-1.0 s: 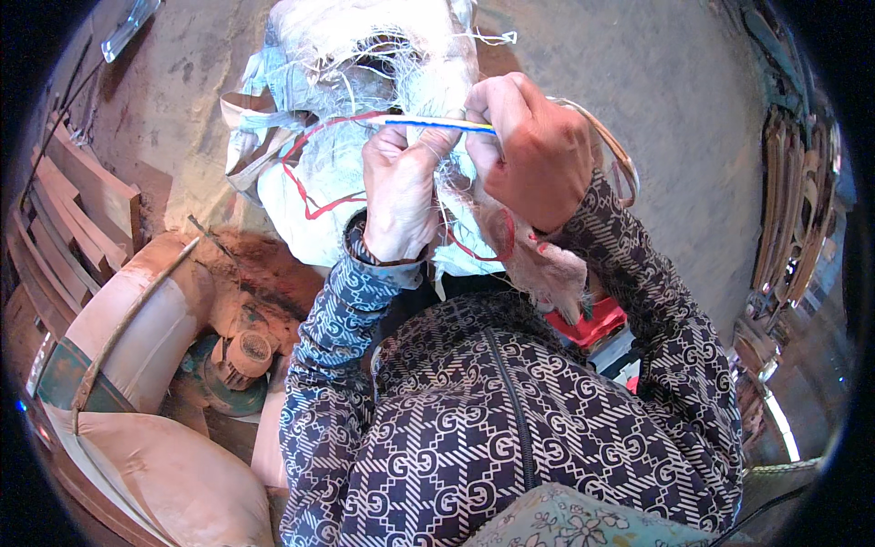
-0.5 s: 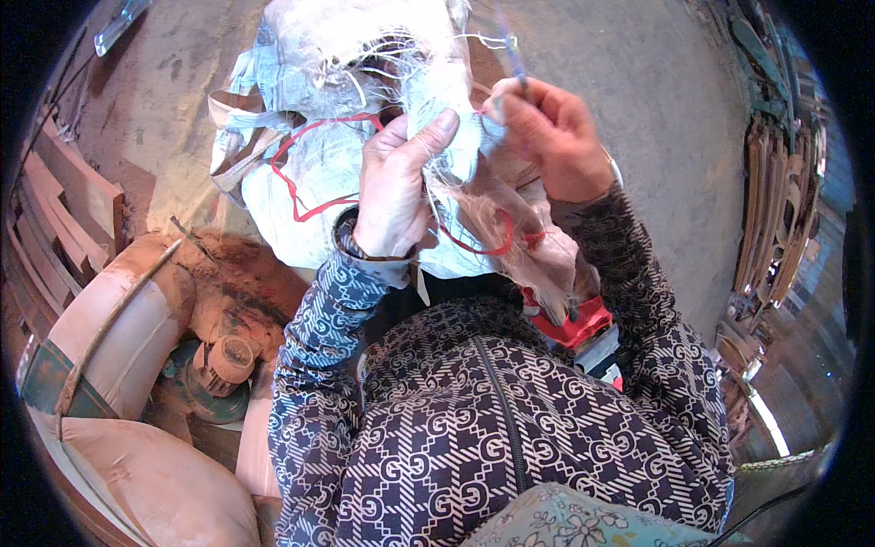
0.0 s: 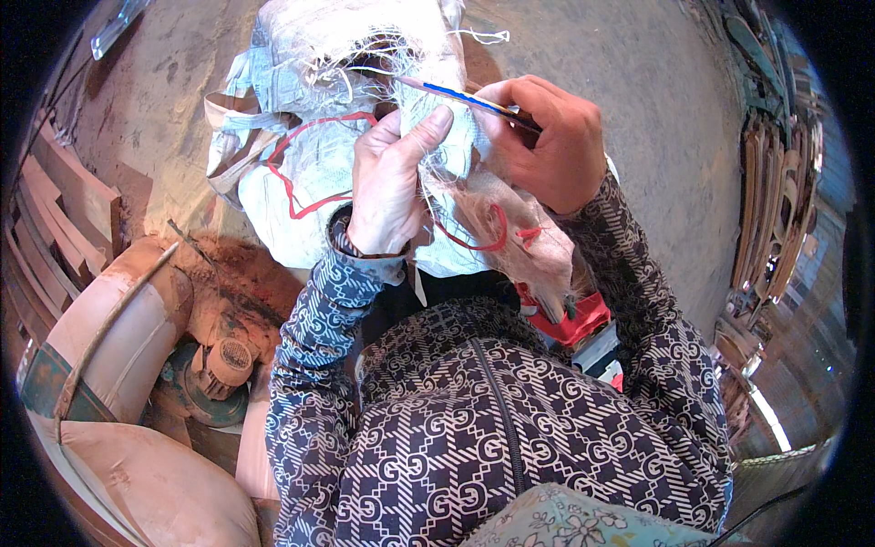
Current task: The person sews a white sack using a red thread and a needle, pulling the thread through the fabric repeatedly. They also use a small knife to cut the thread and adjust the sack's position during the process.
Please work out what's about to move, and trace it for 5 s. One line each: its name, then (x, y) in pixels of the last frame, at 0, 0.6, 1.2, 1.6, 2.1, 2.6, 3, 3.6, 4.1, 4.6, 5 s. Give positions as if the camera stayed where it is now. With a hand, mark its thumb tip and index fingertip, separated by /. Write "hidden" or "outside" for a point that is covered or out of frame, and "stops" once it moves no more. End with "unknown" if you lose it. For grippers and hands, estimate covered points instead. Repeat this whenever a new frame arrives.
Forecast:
white woven sack: (403, 137) (402, 138) (398, 137) (402, 136) (402, 135) (404, 137) (403, 134) (404, 134) (405, 137) (401, 129) (416, 120)
small knife with blue and yellow handle: (472, 101) (490, 83) (504, 80) (506, 78) (543, 68) (514, 76) (545, 89) (503, 84) (710, 96) (466, 101) (572, 45)
red plastic thread: (288, 189) (288, 189) (288, 189) (288, 189) (288, 189) (288, 189) (288, 189) (288, 189) (288, 189) (288, 189) (397, 136)
left hand: (442, 113)/(454, 103) (441, 113)/(453, 100) (438, 114)/(450, 103) (434, 112)/(450, 97) (438, 111)/(456, 106) (442, 111)/(456, 100) (434, 114)/(448, 105) (427, 112)/(451, 100) (405, 129)/(426, 121) (378, 85)/(435, 81) (440, 133)/(453, 123)
right hand: (493, 120)/(488, 104) (490, 113)/(492, 103) (491, 110)/(499, 107) (490, 116)/(495, 105) (506, 108)/(495, 117) (491, 109)/(497, 102) (513, 107)/(506, 108) (476, 124)/(481, 94) (703, 69)/(696, 64) (456, 149)/(473, 89) (543, 100)/(533, 90)

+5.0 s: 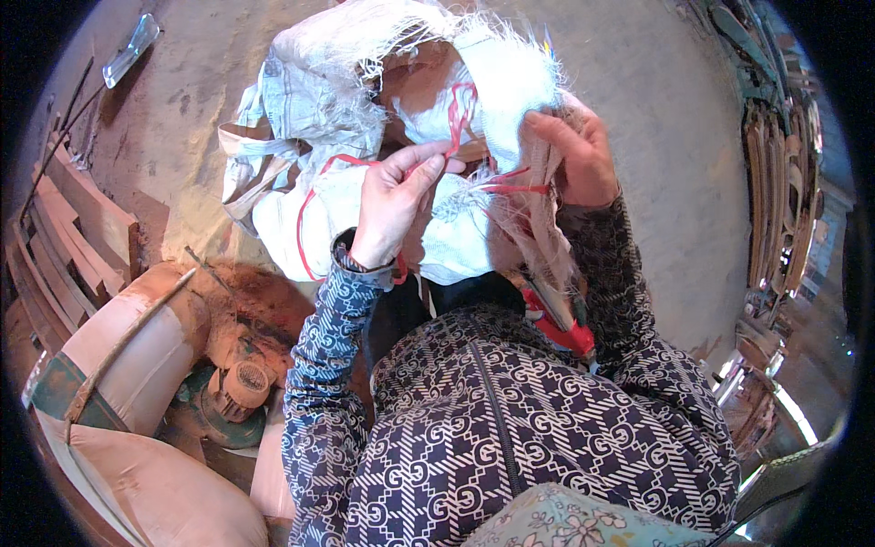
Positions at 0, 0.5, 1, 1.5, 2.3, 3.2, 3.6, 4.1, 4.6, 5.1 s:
white woven sack: (413, 150) (403, 161) (375, 152) (375, 152) (375, 152) (375, 152) (375, 152) (375, 152) (375, 152) (393, 145)
small knife with blue and yellow handle: (552, 66) (541, 90) (645, 126) (413, 234) (509, 185) (501, 155) (496, 182) (472, 197) (508, 170) (534, 122)
red plastic thread: (396, 167) (377, 191) (378, 229) (384, 252) (406, 221) (402, 219) (403, 247) (372, 267) (345, 267) (303, 123)
left hand: (439, 160)/(451, 150) (367, 203)/(381, 192) (386, 249)/(393, 234) (410, 269)/(394, 211) (377, 210)/(393, 215) (431, 222)/(442, 235) (430, 211)/(447, 223) (459, 229)/(448, 225) (454, 227)/(450, 212) (419, 102)/(439, 79)
right hand: (529, 122)/(520, 113) (548, 129)/(515, 125) (576, 126)/(571, 103) (411, 255)/(406, 236) (456, 227)/(454, 196) (453, 201)/(455, 198) (457, 215)/(453, 203) (456, 208)/(471, 206) (474, 202)/(483, 214) (494, 167)/(517, 130)

